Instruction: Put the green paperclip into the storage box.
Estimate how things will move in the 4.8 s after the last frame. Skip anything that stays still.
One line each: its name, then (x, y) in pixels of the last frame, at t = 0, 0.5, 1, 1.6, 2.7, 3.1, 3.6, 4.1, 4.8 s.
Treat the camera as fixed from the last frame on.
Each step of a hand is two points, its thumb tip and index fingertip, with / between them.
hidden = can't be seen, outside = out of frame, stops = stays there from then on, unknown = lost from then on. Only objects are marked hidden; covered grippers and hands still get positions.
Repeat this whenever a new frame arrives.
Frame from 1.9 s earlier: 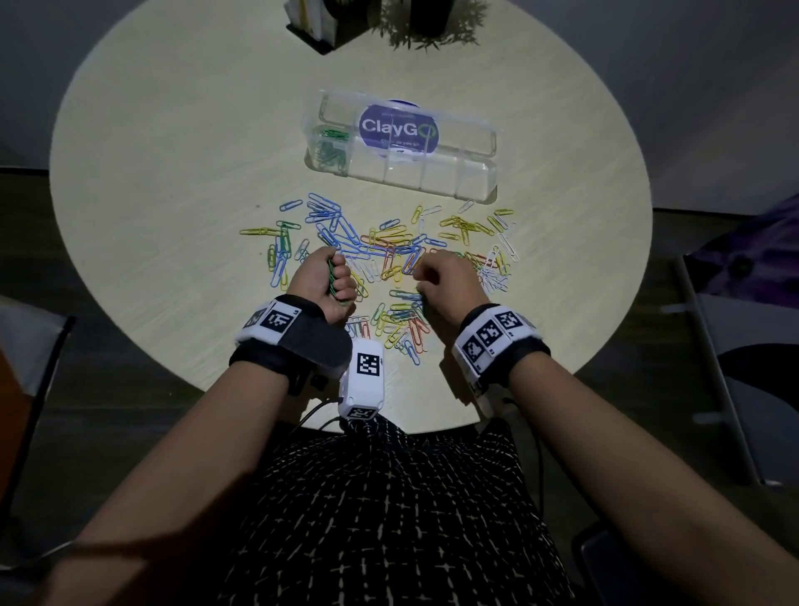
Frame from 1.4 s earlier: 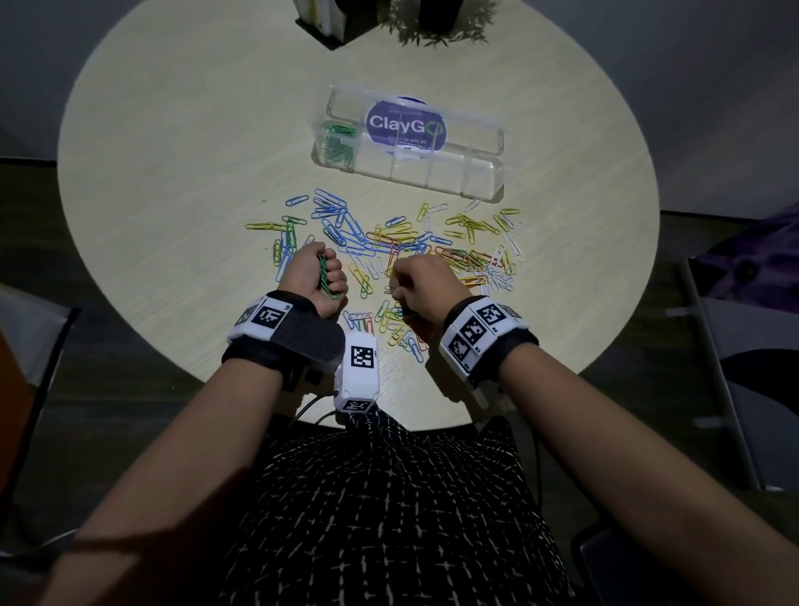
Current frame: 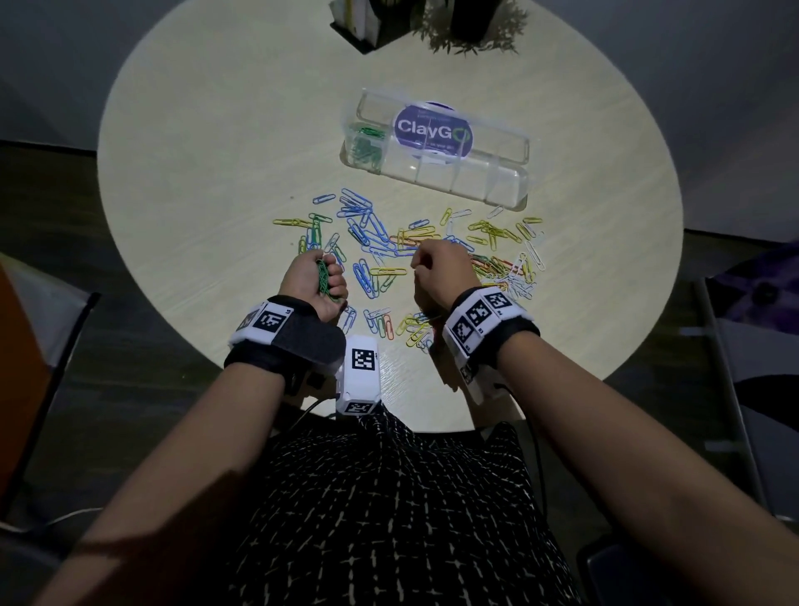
bunch of green paperclips: (323, 277) (313, 276) (296, 274) (322, 282) (259, 257) (296, 261) (264, 269) stops
left hand: (324, 252)/(326, 261) (315, 255)/(316, 261) (297, 252)/(299, 255) (323, 251)/(330, 245) (258, 233)/(257, 238) (284, 236)/(303, 229) (260, 238)/(264, 247) (250, 236)/(262, 242) (251, 246)/(262, 245)
right hand: (424, 265)/(415, 266) (394, 274)/(386, 272) (388, 285)/(380, 270) (314, 254)/(320, 251) (344, 211)/(344, 209) (297, 218)/(293, 217) (357, 247)/(351, 248) (323, 232)/(315, 234) (331, 237)/(327, 234)

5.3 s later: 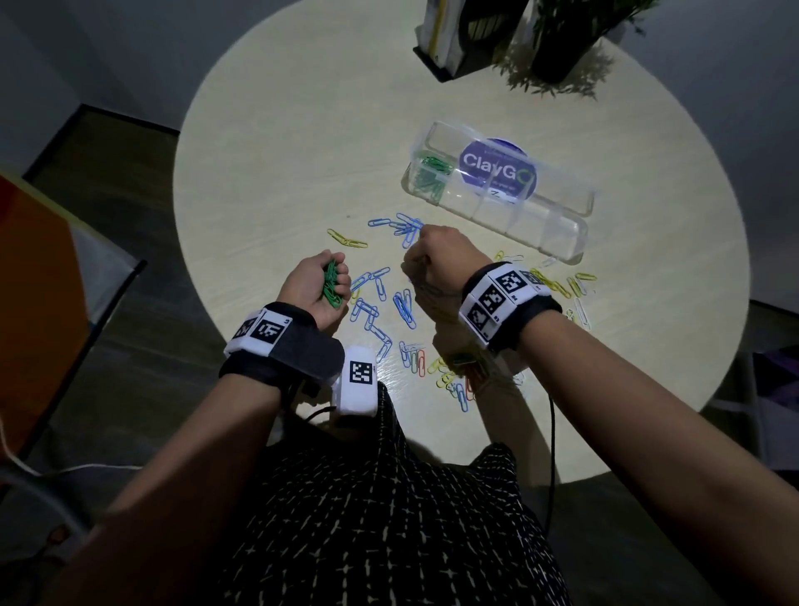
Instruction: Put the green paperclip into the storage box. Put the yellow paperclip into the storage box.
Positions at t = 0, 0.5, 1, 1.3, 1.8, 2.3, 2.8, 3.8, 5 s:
bunch of green paperclips: (331, 284) (374, 289) (377, 304) (377, 301) (387, 255) (386, 259) (385, 285) hidden hidden
left hand: (329, 253)/(340, 258) (387, 246)/(396, 262) (398, 250)/(395, 261) (398, 255)/(401, 258) (407, 253)/(413, 257) (405, 246)/(413, 262) (390, 238)/(408, 263) (461, 93)/(448, 126) (493, 320)/(484, 313)
right hand: (421, 263)/(406, 263) (437, 260)/(427, 254) (445, 271)/(439, 265) (452, 275)/(444, 269) (455, 268)/(449, 262) (433, 257)/(428, 249) (434, 237)/(425, 234) (510, 292)/(499, 296) (558, 312)/(544, 314)

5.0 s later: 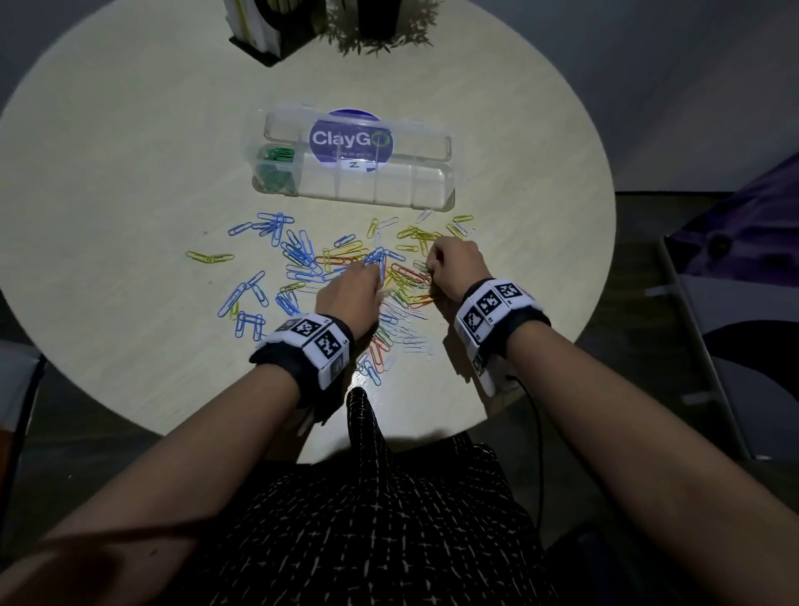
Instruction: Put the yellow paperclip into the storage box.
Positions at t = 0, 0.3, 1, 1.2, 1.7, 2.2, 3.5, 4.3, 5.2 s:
left hand: (382, 288)/(374, 284) (343, 279)/(347, 270) (385, 289)/(386, 283) (372, 279)/(378, 279) (339, 249)/(348, 269) (332, 256)/(365, 272) (369, 249)/(378, 266) (357, 242)/(352, 258) (380, 273)/(385, 278)
right hand: (441, 260)/(431, 267) (444, 260)/(435, 257) (451, 271)/(435, 272) (444, 270)/(430, 269) (390, 296)/(387, 299) (362, 276)/(366, 281) (419, 257)/(416, 258) (424, 276)/(417, 284) (423, 274)/(412, 279)

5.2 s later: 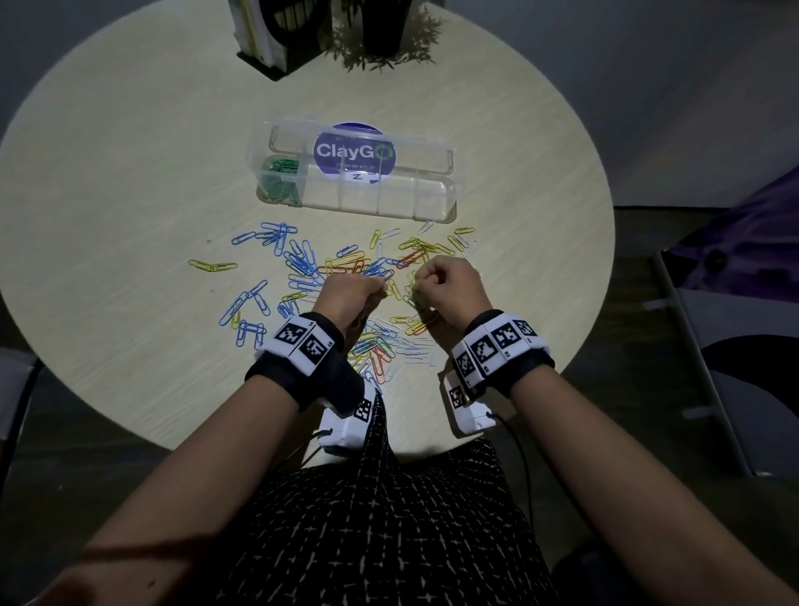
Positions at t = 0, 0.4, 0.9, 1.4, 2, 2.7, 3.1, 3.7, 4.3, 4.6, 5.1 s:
small bunch of green paperclips: hidden hidden (326, 320) hidden hidden (326, 334) hidden hidden (273, 364) (232, 377) (229, 375)
left hand: (382, 283)/(388, 289) (354, 268)/(369, 282) (320, 279)/(355, 294) (312, 298)/(312, 317) (314, 307)/(316, 318) (313, 296)/(345, 309) (285, 307)/(276, 323) (277, 307)/(271, 328) (261, 329)/(281, 342) (232, 348)/(228, 365) (232, 345)/(229, 360)
right hand: (425, 285)/(414, 289) (415, 297)/(414, 294) (355, 294)/(352, 291) (392, 335)/(393, 338) (374, 339)/(373, 336) (333, 304)/(333, 298) (369, 383)/(369, 371) (375, 359)/(369, 366) (288, 339)/(297, 341) (331, 351)/(329, 348) (347, 341)/(343, 336)

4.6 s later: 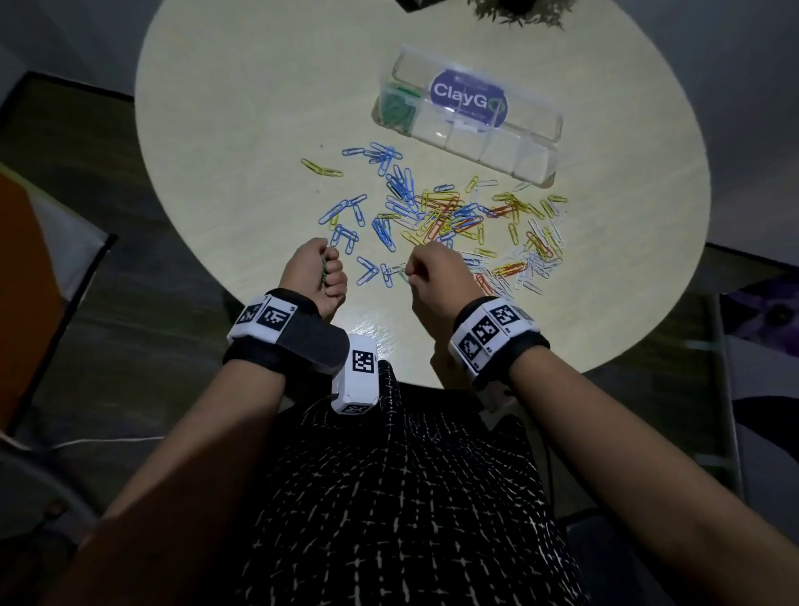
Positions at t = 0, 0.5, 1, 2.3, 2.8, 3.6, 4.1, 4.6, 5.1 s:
small bunch of green paperclips: (325, 269) (322, 267) (328, 262) (324, 230) (340, 235) hidden hidden hidden hidden
left hand: (328, 245)/(327, 254) (328, 242)/(329, 251) (334, 239)/(334, 248) (323, 209)/(332, 209) (338, 211)/(356, 216) outside/(406, 40) (420, 54)/(413, 76) (335, 117)/(347, 124) (325, 171)/(321, 164)
right hand: (413, 272)/(410, 271) (429, 269)/(423, 264) (431, 276)/(428, 268) (404, 185)/(401, 181) (426, 188)/(422, 194) (473, 199)/(469, 190) (483, 186)/(472, 186) (475, 185)/(472, 185) (413, 178)/(401, 179)

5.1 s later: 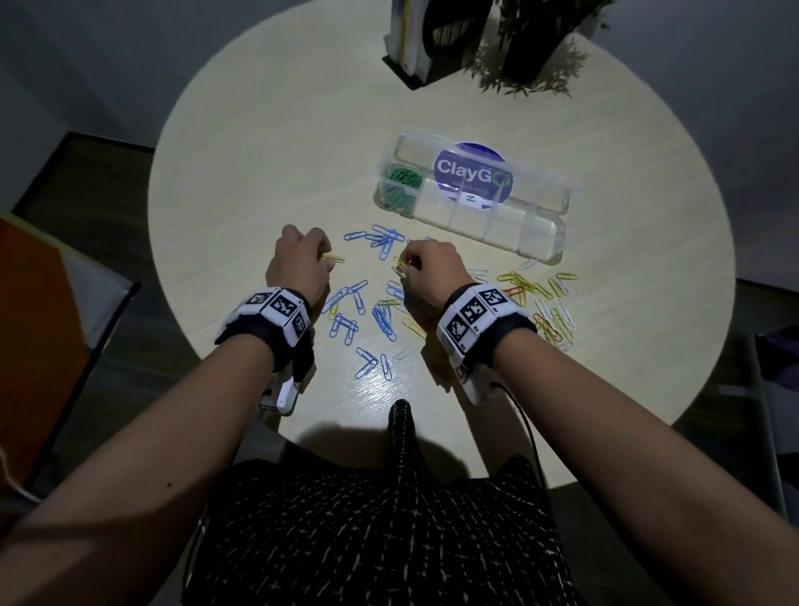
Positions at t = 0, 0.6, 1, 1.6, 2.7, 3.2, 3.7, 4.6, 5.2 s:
bunch of yellow paperclips: (332, 259) (347, 238) (299, 299) (333, 319) (311, 328) (332, 323) (337, 323) (367, 328) (362, 318)
left hand: (326, 257)/(323, 248) (335, 236)/(341, 227) (305, 253)/(303, 269) (319, 281)/(353, 286) (315, 296)/(324, 293) (342, 295)/(335, 311) (345, 297)/(339, 312) (366, 295)/(380, 306) (372, 287)/(368, 300)
right hand: (414, 265)/(403, 264) (422, 272)/(413, 270) (396, 294)/(388, 290) (363, 282)/(362, 277) (324, 296)/(321, 294) (462, 311)/(450, 307) (425, 333)/(425, 326) (447, 308)/(444, 306) (467, 290)/(445, 287)

